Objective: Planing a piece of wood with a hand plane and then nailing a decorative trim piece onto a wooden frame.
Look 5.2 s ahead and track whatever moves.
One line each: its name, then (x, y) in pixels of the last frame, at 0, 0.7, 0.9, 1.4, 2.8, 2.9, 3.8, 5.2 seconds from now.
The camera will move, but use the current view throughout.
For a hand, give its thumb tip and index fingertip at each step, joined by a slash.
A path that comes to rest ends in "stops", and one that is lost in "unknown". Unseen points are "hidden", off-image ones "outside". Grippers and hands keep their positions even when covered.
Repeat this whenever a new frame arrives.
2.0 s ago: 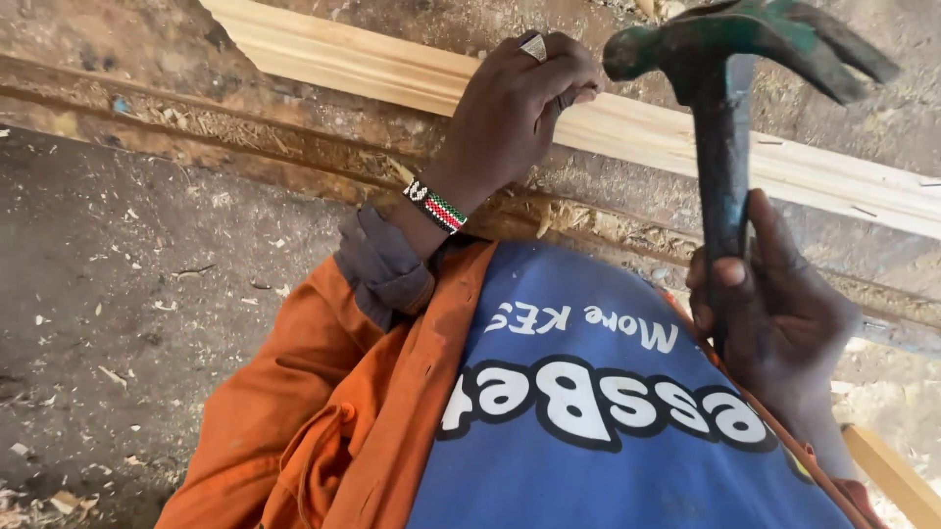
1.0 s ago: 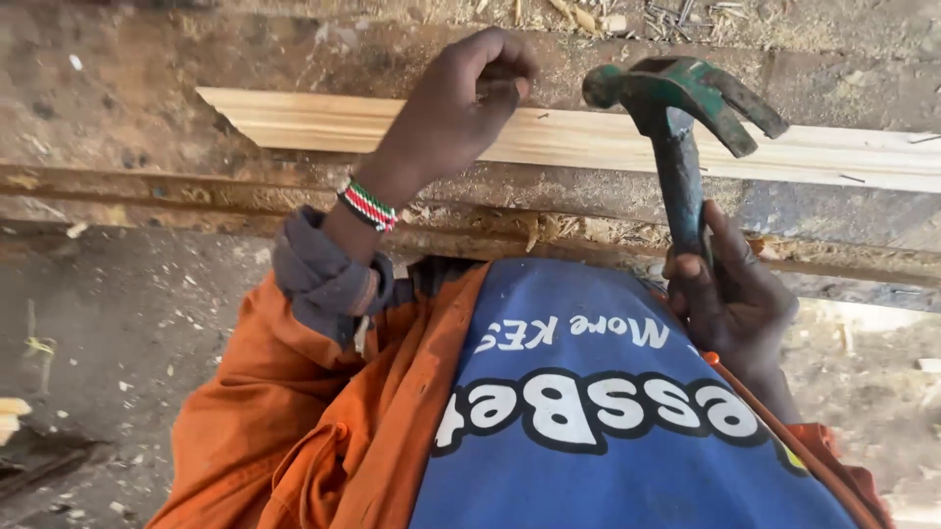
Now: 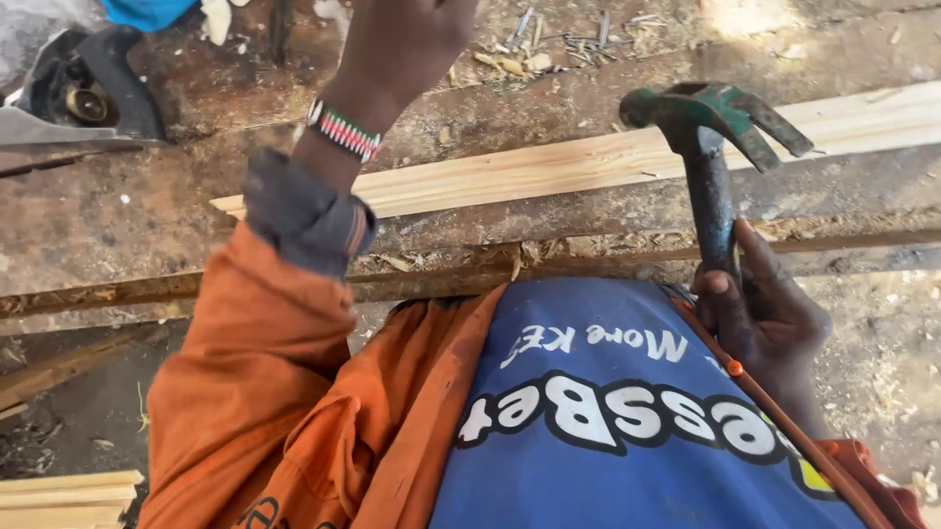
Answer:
green claw hammer: (706, 170) (721, 136) (716, 145) (601, 181) (568, 217) (569, 211) (723, 172) (528, 168)
pale mitred wooden trim strip: (625, 157) (625, 157) (625, 157) (625, 157) (583, 155) (604, 153) (634, 155) (521, 181)
small steel nail: hidden (424, 198) (444, 199) (461, 199) (464, 201) (466, 195) hidden (477, 207)
left hand: outside/(431, 27) (413, 199)/(427, 183) (437, 198)/(439, 187) (441, 197)/(458, 187) (460, 198)/(462, 194) (455, 197)/(460, 194) (519, 2)/(511, 17) (378, 179)/(384, 168)
right hand: (718, 278)/(745, 225) (723, 235)/(757, 164) (719, 237)/(752, 164) (645, 289)/(653, 226) (625, 285)/(622, 253) (617, 287)/(621, 247) (720, 290)/(749, 234) (586, 266)/(580, 201)

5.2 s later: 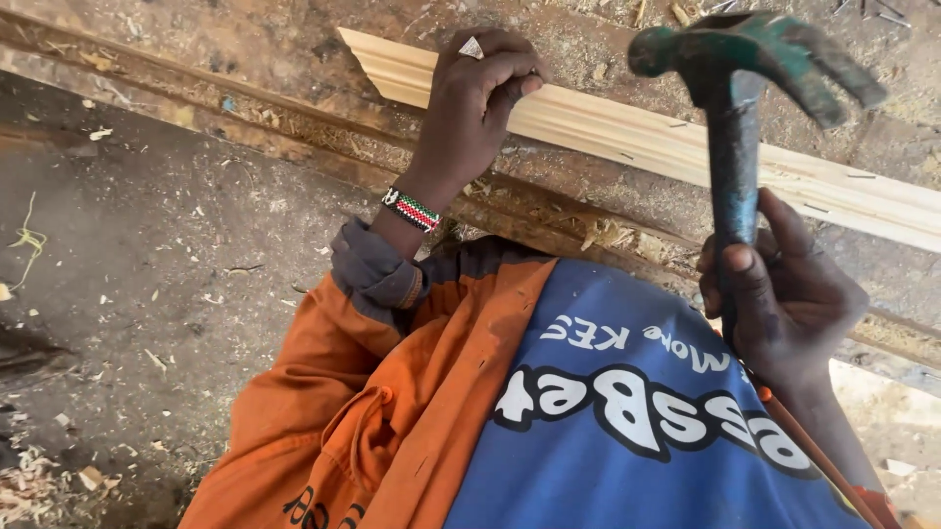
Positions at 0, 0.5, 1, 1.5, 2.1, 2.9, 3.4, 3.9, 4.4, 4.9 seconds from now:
green claw hammer: (732, 135) (682, 126) (637, 109) (662, 114) outside (913, 149) (815, 142) (745, 150) (752, 158) (706, 173)
pale mitred wooden trim strip: (676, 151) (662, 141) (699, 157) (711, 155) (749, 170) (749, 170) (749, 170) (749, 170) (715, 166) (748, 177)
small steel nail: (537, 76) (538, 77) (542, 85) (547, 80) (644, 117) stops
small steel nail: hidden hidden hidden hidden hidden hidden (506, 44) (496, 99) (589, 152) (596, 155)
left hand: (530, 78)/(547, 69) (535, 78)/(540, 74) (528, 88)/(542, 77) (528, 85)/(542, 84) outside/(689, 13) unknown
right hand: (739, 257)/(765, 192) (710, 235)/(732, 170) (680, 216)/(689, 156) (694, 227)/(710, 170) (897, 262)/(854, 243) (867, 268)/(851, 213) (800, 259)/(785, 199) (754, 270)/(746, 210) (753, 275)/(753, 210) (713, 282)/(752, 229)

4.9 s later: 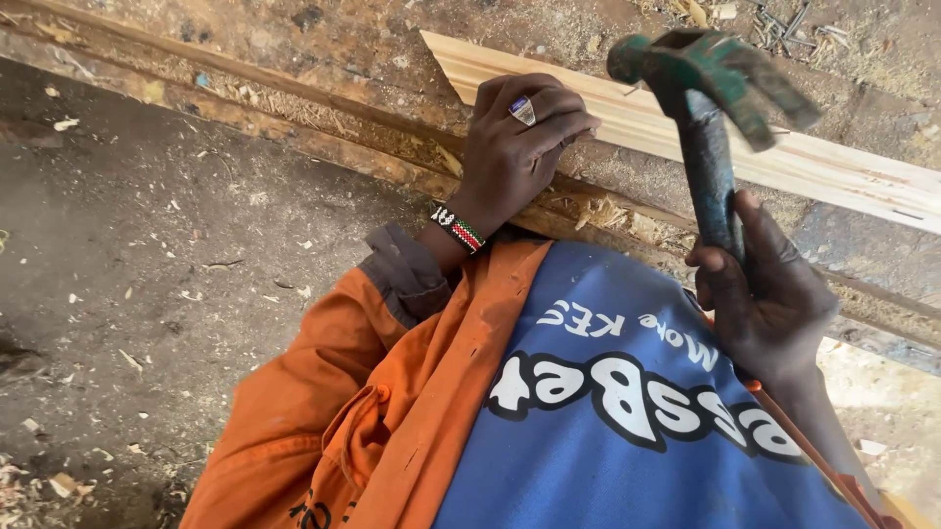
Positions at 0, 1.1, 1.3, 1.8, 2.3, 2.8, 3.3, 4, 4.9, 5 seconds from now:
green claw hammer: (704, 144) (686, 198) (686, 181) (857, 183) (857, 190) (795, 120) (670, 75) (612, 48) outside outside
pale mitred wooden trim strip: (743, 151) (758, 146) (776, 153) (748, 147) (748, 147) (748, 147) (737, 144) (750, 146) (816, 157) (816, 157)
small steel nail: (593, 128) (589, 120) (586, 119) hidden hidden hidden hidden hidden (628, 122) (628, 122)
small steel nail: hidden hidden hidden hidden hidden outside (497, 30) (510, 47) (672, 91) (672, 91)
left hand: (569, 123)/(593, 114) (564, 112)/(582, 117) (574, 115)/(582, 108) (705, 13)/(691, 33) outside outside (487, 32)/(496, 22) (495, 46)/(495, 43) outside outside
right hand: (712, 255)/(751, 200) (705, 272)/(717, 245) (700, 271)/(726, 233) (788, 296)/(856, 245) (798, 296)/(856, 245) (764, 241)/(803, 164) (676, 201)/(710, 121) (655, 171)/(673, 99) (878, 239)/outside (883, 247)/outside

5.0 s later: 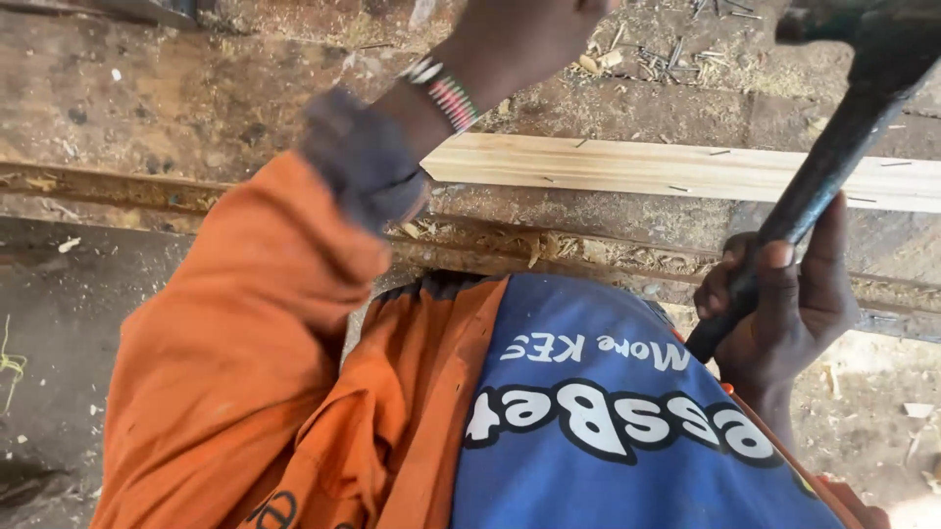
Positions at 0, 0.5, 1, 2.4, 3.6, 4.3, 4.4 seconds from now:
green claw hammer: (838, 147) (852, 142) (760, 121) (554, 161) (691, 86) (631, 62) (631, 66)
pale mitred wooden trim strip: (720, 172) (720, 172) (720, 172) (666, 158) (615, 152) (618, 165) (618, 165)
left hand: (584, 0)/(558, 24) outside/(608, 2) unknown
right hand: (779, 247)/(839, 192) (787, 253)/(842, 194) (731, 229)/(776, 170) (601, 251)/(610, 191) (708, 161)/(735, 110) (700, 107)/(717, 60) (704, 107)/(720, 65)

